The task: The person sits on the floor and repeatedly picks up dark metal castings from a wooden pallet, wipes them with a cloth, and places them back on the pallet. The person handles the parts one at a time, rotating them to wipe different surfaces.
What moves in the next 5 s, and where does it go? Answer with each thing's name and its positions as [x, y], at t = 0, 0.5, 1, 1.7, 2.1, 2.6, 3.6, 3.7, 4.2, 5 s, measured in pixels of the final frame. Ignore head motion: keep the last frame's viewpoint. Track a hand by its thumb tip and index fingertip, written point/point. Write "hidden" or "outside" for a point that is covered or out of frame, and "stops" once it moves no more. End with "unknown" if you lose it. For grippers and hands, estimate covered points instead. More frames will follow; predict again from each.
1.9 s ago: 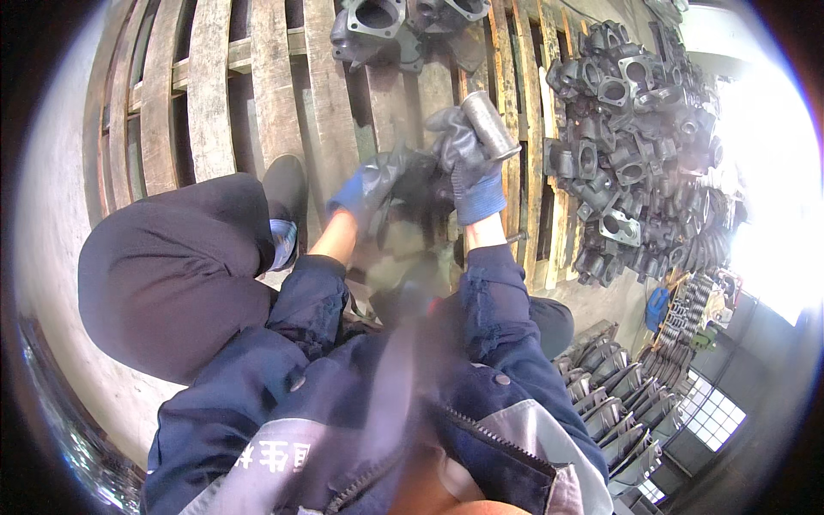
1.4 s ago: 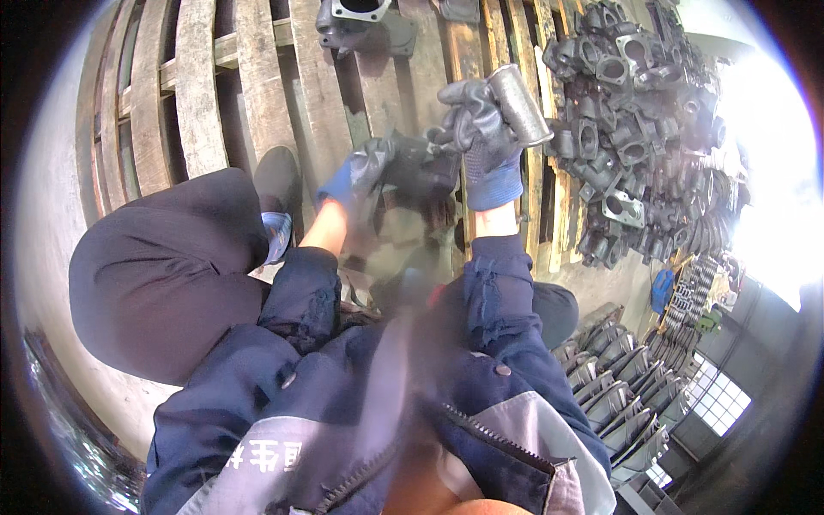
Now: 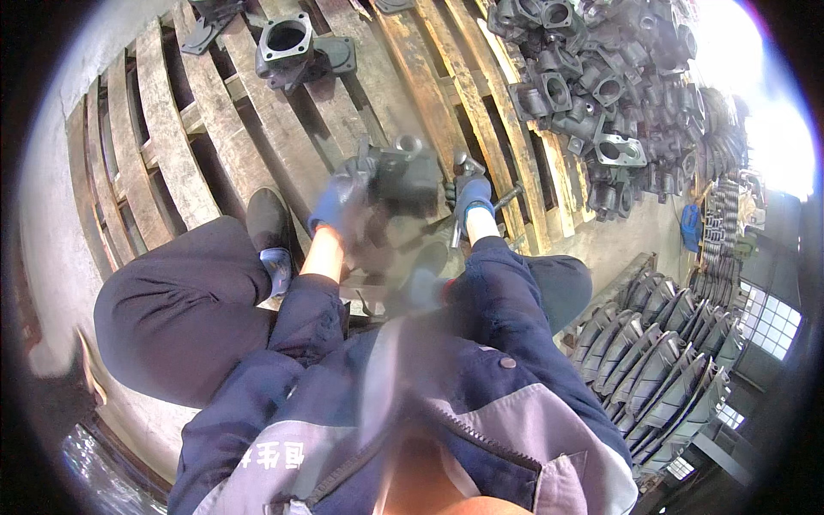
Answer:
dark casting with oblong machined flange: [406, 178] [383, 179] [381, 174] [382, 168] [381, 176] [367, 163] [380, 174] [381, 172] [395, 91] [522, 16]
left hand: [370, 166]/[372, 169] [402, 198]/[405, 191] [307, 154]/[302, 150] [357, 185]/[343, 182] [348, 171]/[327, 180] [314, 177]/[305, 164] [367, 161]/[364, 165] [373, 163]/[368, 168] [330, 124]/[337, 128] [347, 139]/[349, 134]
right hand: [450, 178]/[458, 174] [449, 152]/[448, 153] [423, 163]/[431, 159] [416, 161]/[429, 155] [411, 168]/[417, 158] [394, 153]/[409, 152] [438, 170]/[432, 158] [439, 163]/[430, 154] [385, 52]/[384, 52] [484, 92]/[479, 88]

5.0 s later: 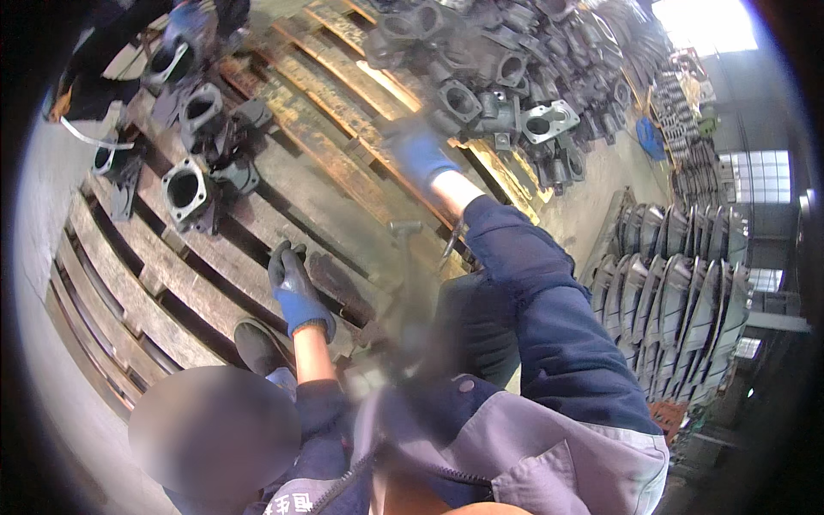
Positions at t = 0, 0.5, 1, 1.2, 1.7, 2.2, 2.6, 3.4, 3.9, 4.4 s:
dark casting with oblong machined flange: [392, 42] outside outside outside outside hidden hidden hidden hidden hidden
dark casting with square flange: hidden hidden [487, 165] [481, 176] [419, 223] [314, 270] [322, 281] [316, 268] [300, 264] [295, 262]
small metal scraping tool: hidden hidden hidden hidden hidden hidden hidden hidden [478, 259] [481, 314]
left hand: [287, 252]/[287, 243] [294, 262]/[292, 253] [318, 264]/[316, 256] [342, 268]/[334, 252] [371, 247]/[367, 226] [337, 287]/[326, 287] [286, 273]/[271, 272] [289, 274]/[283, 252] [275, 271]/[248, 262] [276, 266]/[251, 257]
right hand: [389, 142]/[383, 138] [493, 109]/[501, 110] [502, 139]/[506, 142] [496, 151]/[502, 158] [420, 217]/[412, 203] [387, 255]/[387, 251] [362, 268]/[364, 267] [564, 254]/[561, 244] [478, 266]/[481, 271] [481, 316]/[479, 321]

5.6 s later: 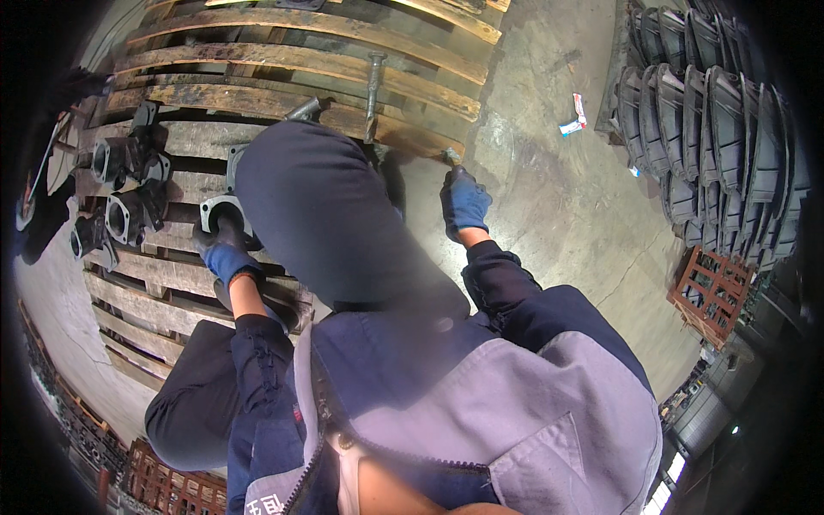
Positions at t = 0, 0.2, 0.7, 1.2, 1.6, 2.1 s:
dark casting with square flange: [229, 203] [230, 206] [241, 184] stops
small metal scraping tool: [452, 161] [449, 163] [342, 101] [285, 134] stops
left hand: [220, 213]/[202, 217] [220, 217]/[214, 222] [231, 211]/[237, 217] [227, 207]/[228, 212] stops
right hand: [450, 179]/[454, 179] [445, 175]/[446, 171] [366, 109]/[354, 100] [297, 135]/[276, 127] [294, 133]/[277, 128] [290, 142]/[284, 131]

